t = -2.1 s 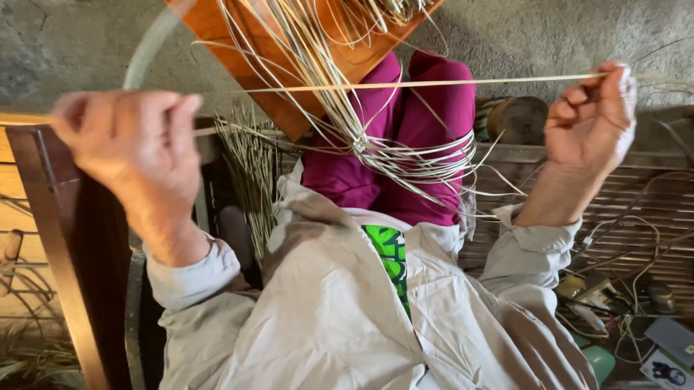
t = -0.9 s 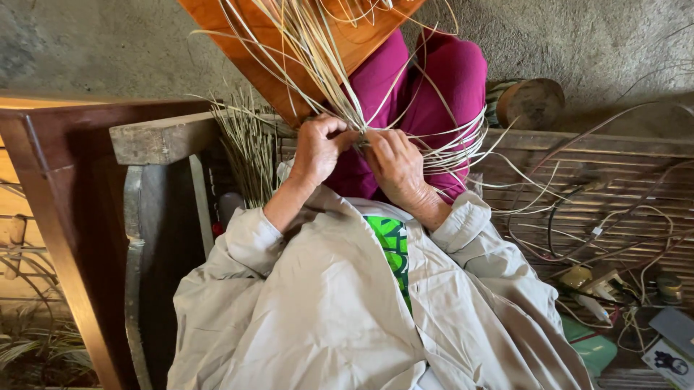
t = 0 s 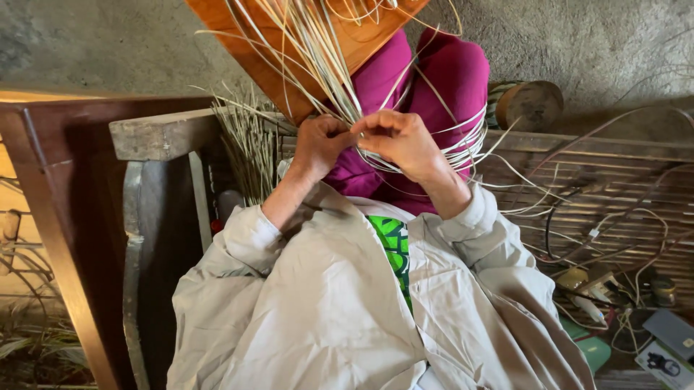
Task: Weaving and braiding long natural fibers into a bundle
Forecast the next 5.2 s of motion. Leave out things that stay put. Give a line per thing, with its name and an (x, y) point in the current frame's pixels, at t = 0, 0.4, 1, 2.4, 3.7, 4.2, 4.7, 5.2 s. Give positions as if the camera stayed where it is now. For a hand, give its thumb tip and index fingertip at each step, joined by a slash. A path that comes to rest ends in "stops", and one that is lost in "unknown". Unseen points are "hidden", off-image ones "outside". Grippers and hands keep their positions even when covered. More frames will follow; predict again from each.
knotted bundle of long pale fibers: (361, 136) (362, 139) (356, 137) (353, 135) (360, 139) (362, 140) (367, 138) (365, 116)
single long pale fiber strand: (399, 79) (393, 87) (454, 74) (377, 61) (350, 46) hidden hidden hidden
left hand: (356, 140)/(350, 142) (359, 141)/(351, 141) (352, 141)/(351, 138) (356, 144)/(353, 140) (359, 141)/(358, 139) (359, 133)/(347, 146) (376, 138)/(352, 144) (371, 114)/(359, 120)
right hand: (358, 147)/(359, 131) (384, 125)/(377, 138) (358, 144)/(347, 124) (354, 128)/(344, 133) (364, 147)/(374, 144) (370, 158)/(375, 163) (363, 170)/(363, 171) (371, 128)/(369, 126)

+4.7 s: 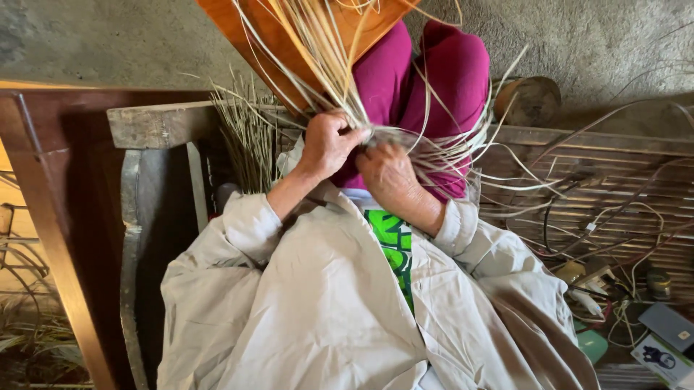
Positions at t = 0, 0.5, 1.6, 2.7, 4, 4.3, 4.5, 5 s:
knotted bundle of long pale fibers: (369, 132) (367, 110) (362, 103) (370, 109) stops
left hand: (377, 132)/(353, 139) (372, 108)/(360, 114) (368, 106)/(358, 93) (344, 128)/(344, 128) (462, 129)/(479, 124) (446, 206)/(459, 194) (459, 165)/(464, 170) (468, 216)/(473, 220)
right hand: (364, 165)/(364, 166) (371, 122)/(370, 120) (365, 105)/(358, 91) (357, 119)/(372, 107) (356, 30)/(355, 12) outside (365, 0)/outside (196, 238)/(179, 240)

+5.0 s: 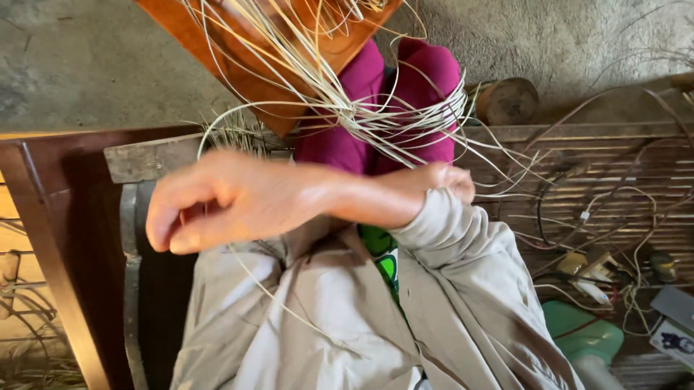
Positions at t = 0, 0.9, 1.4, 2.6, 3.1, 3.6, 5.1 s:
knotted bundle of long pale fibers: (347, 113) (353, 118) (349, 122) (348, 122) (344, 120) (345, 116) (356, 125)
left hand: (452, 210)/(458, 214) (349, 125)/(337, 125) (355, 129)/(350, 130) (339, 131)/(334, 130) (337, 130)/(341, 129) (348, 126)/(339, 125) (355, 133)/(352, 129)
right hand: (181, 246)/(164, 249) (351, 129)/(353, 130) (344, 131)/(352, 135) (345, 129)/(355, 135) (347, 128)/(346, 123) (348, 128)/(344, 120) (360, 138)/(363, 129)

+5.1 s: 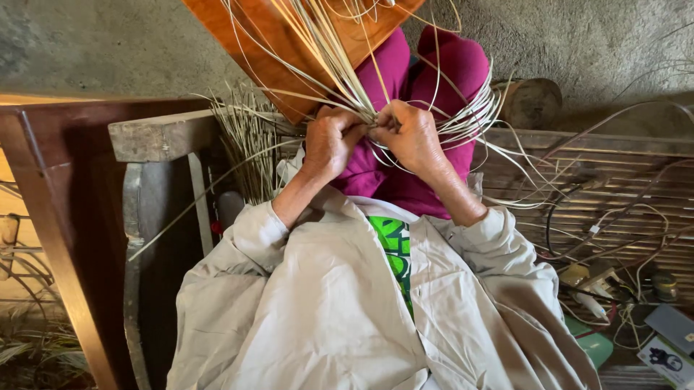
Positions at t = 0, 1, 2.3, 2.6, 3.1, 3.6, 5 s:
right hand: (373, 136)/(378, 127) (378, 144)/(376, 141) (383, 140)/(380, 134) (378, 146)/(378, 143) (392, 138)/(392, 139) (393, 151)/(400, 158) (374, 122)/(371, 100)

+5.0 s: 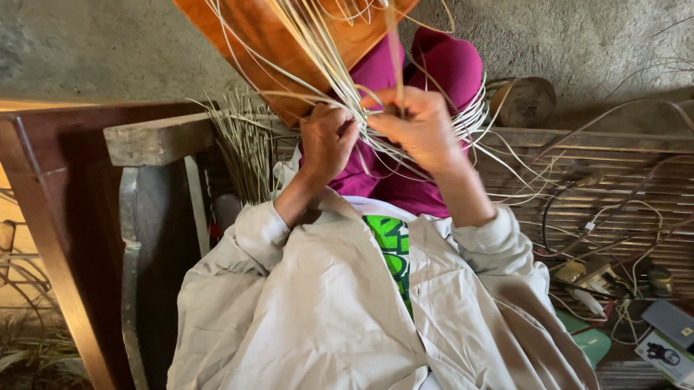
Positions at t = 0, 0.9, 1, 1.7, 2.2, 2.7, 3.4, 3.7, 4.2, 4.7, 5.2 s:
right hand: (369, 119)/(366, 97) (351, 145)/(357, 143) (353, 144)/(357, 140) (367, 140)/(377, 149) (372, 127)/(366, 124) (357, 125)/(358, 119) (353, 150)/(355, 140) (379, 125)/(379, 116) (362, 135)/(361, 137) (366, 122)/(362, 122) (462, 84)/(555, 63)

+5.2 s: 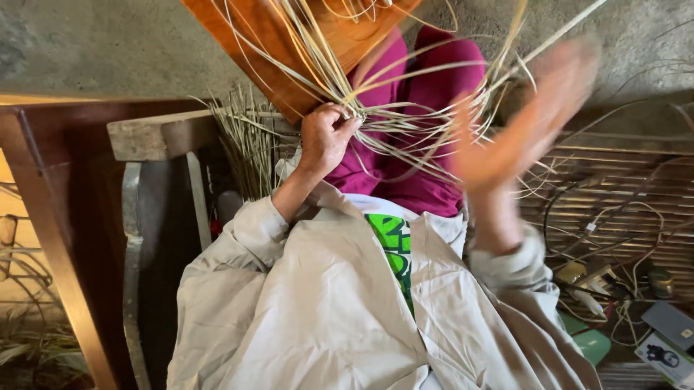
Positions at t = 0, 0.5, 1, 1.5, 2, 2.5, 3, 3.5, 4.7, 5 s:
left hand: (359, 122)/(348, 131) (344, 127)/(325, 108) (324, 13)/(322, 21) (344, 123)/(335, 119) (356, 121)/(347, 120) (365, 124)/(358, 116) (361, 124)/(352, 126) (356, 124)/(351, 119) (353, 120)/(347, 114) (353, 118)/(346, 119)
right hand: (467, 85)/(562, 64) (365, 144)/(353, 131) (360, 148)/(353, 133) (367, 142)/(357, 130) (366, 141)/(360, 128) (367, 143)/(357, 130) (366, 140)/(366, 116) (361, 140)/(354, 118) (355, 105)/(347, 105) (356, 107)/(347, 105)

